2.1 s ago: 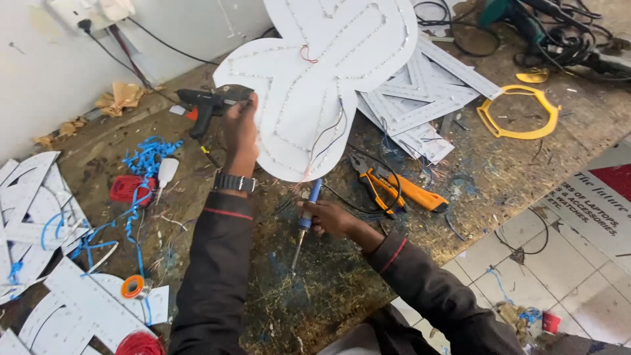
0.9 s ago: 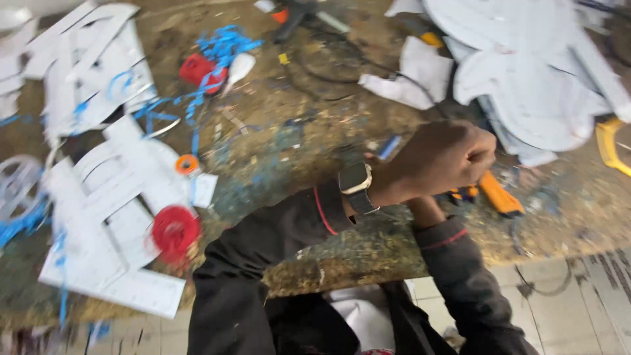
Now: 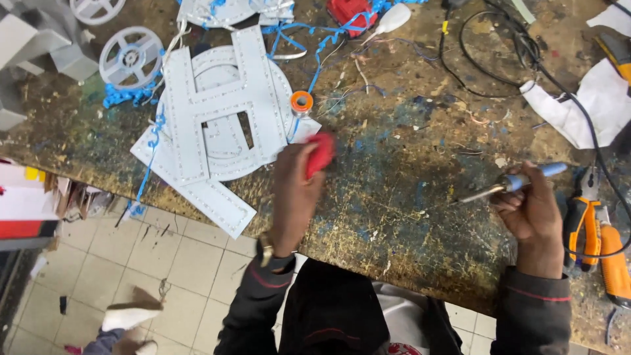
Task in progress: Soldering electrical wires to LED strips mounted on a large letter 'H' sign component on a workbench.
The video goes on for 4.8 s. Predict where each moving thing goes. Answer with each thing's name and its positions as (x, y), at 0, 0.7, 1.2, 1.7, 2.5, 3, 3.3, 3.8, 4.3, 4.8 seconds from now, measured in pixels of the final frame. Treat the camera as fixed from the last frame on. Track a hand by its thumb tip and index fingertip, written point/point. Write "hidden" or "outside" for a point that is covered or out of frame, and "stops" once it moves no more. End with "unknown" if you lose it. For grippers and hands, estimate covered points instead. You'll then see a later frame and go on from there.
blue soldering iron: (513, 182) (558, 167) (556, 172) (548, 177) (567, 176) (568, 176) (564, 176) (562, 176) (556, 174) (548, 177)
white letter H with LED strips: (223, 103) (223, 103) (223, 103) (220, 99) (379, 139) (400, 183) (396, 189) (417, 188) (407, 173) (407, 173)
coil of red wire: (319, 154) (438, 153) outside (439, 26) stops
left hand: (322, 172)/(314, 140) (441, 141)/(433, 139) outside (291, 118)/(247, 114) (414, 241)/(386, 184) (422, 282)/(399, 230) (422, 287)/(401, 236) (445, 279)/(420, 223) (432, 219)/(411, 211) (364, 68)/(369, 73)
right hand: (525, 162)/(513, 178) (576, 146)/(560, 154) (576, 151)/(563, 164) (554, 164)/(555, 169) (580, 154)/(575, 169) (583, 156)/(573, 170) (583, 154)/(570, 169) (582, 155)/(569, 169) (572, 154)/(563, 167) (563, 156)/(555, 169)

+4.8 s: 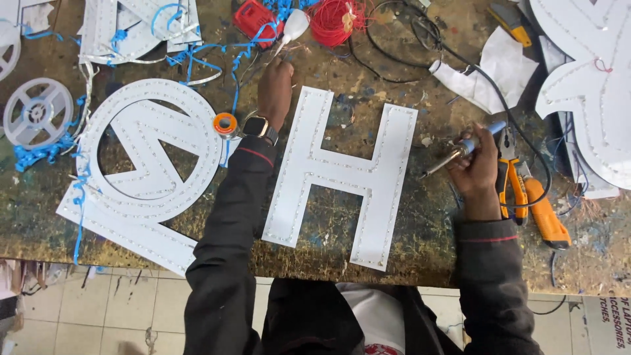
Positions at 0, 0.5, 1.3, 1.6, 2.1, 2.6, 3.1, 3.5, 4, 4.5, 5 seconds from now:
blue soldering iron: (465, 147) (463, 146) (459, 150) (455, 149) (427, 146) (421, 148) (358, 152) (359, 159) (353, 155) (356, 158) (360, 163)
white letter H with LED strips: (341, 173) (341, 173) (341, 173) (341, 173) (341, 171) (356, 160) (352, 155) stops
orange spool of solder wire: (225, 124) (225, 124) (229, 141) (230, 148) (236, 194) stops
left hand: (283, 76)/(289, 80) (301, 70)/(310, 55) (235, 121)/(231, 110) (218, 164)/(232, 139) (299, 216)/(268, 198) (334, 224)/(291, 197) (275, 171)/(268, 165) (290, 219)/(288, 229) (300, 211)/(298, 213) (296, 224)/(293, 221) (299, 216)/(298, 216)
right hand: (474, 125)/(469, 138) (471, 126)/(466, 138) (467, 129)/(459, 140) (459, 128)/(458, 143) (432, 125)/(431, 136) (428, 125)/(423, 139) (353, 134)/(357, 152) (350, 143)/(353, 161) (351, 140)/(354, 152) (351, 143)/(357, 155) (360, 148)/(364, 160)

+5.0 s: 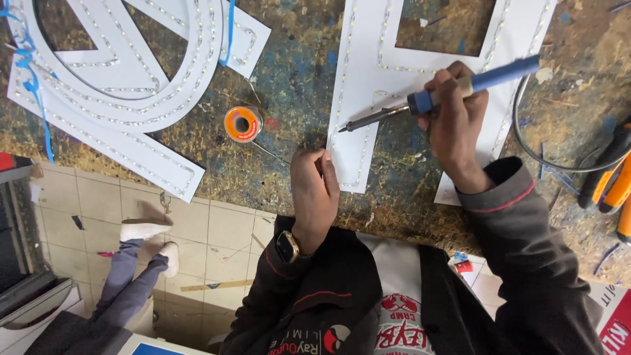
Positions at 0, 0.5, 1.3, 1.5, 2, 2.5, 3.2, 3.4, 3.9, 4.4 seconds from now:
right hand: (443, 72)/(440, 94) (435, 79)/(430, 99) stops

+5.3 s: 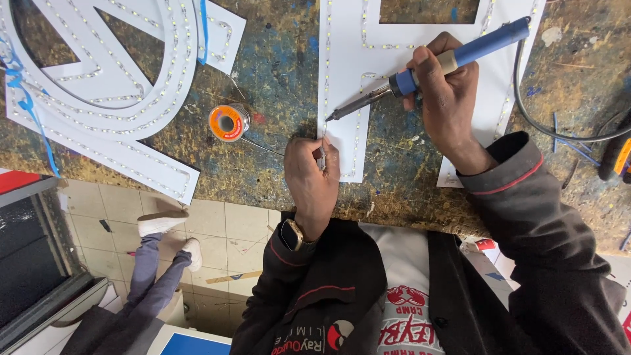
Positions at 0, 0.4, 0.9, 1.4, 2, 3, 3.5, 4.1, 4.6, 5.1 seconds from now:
blue soldering iron: (421, 76) (420, 78) (428, 75) (424, 60) (421, 69) (437, 77) (440, 76) (420, 66) (426, 82) (426, 84)
right hand: (421, 58)/(423, 72) (420, 57)/(420, 73) (429, 50)/(433, 67) (437, 43)/(424, 47) (437, 54)/(416, 58) (446, 60)/(439, 69) (452, 64)/(445, 67) (433, 72)/(429, 60) (437, 72)/(431, 69) (432, 76)/(428, 74)

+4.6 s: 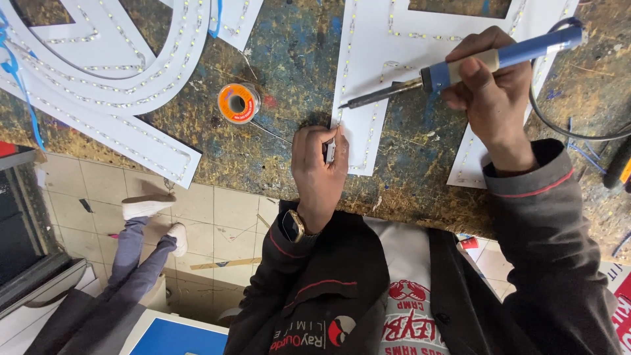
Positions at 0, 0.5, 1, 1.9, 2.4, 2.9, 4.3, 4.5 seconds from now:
blue soldering iron: (454, 73) (452, 76) (453, 90) stops
right hand: (469, 63)/(458, 60) (462, 67)/(453, 65) (453, 86)/(450, 84) (458, 75)/(460, 79) (452, 74)/(459, 78) (453, 76)/(459, 77) (448, 81)/(453, 80) (448, 86)/(454, 82)

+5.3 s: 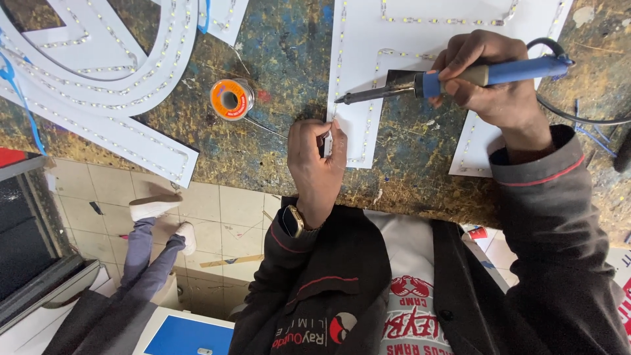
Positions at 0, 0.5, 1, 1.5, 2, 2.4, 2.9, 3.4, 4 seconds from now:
blue soldering iron: (449, 82) (451, 80) (451, 81) (451, 79) (450, 80) (452, 84) (473, 62) (466, 70) (451, 78)
right hand: (443, 84)/(447, 78) (453, 82)/(452, 74) (449, 86)/(450, 77) (452, 81)/(452, 72) (449, 82)/(450, 75) (443, 94)/(449, 80) (509, 42)/(489, 37) (494, 59)/(474, 64) (453, 76)/(453, 67)

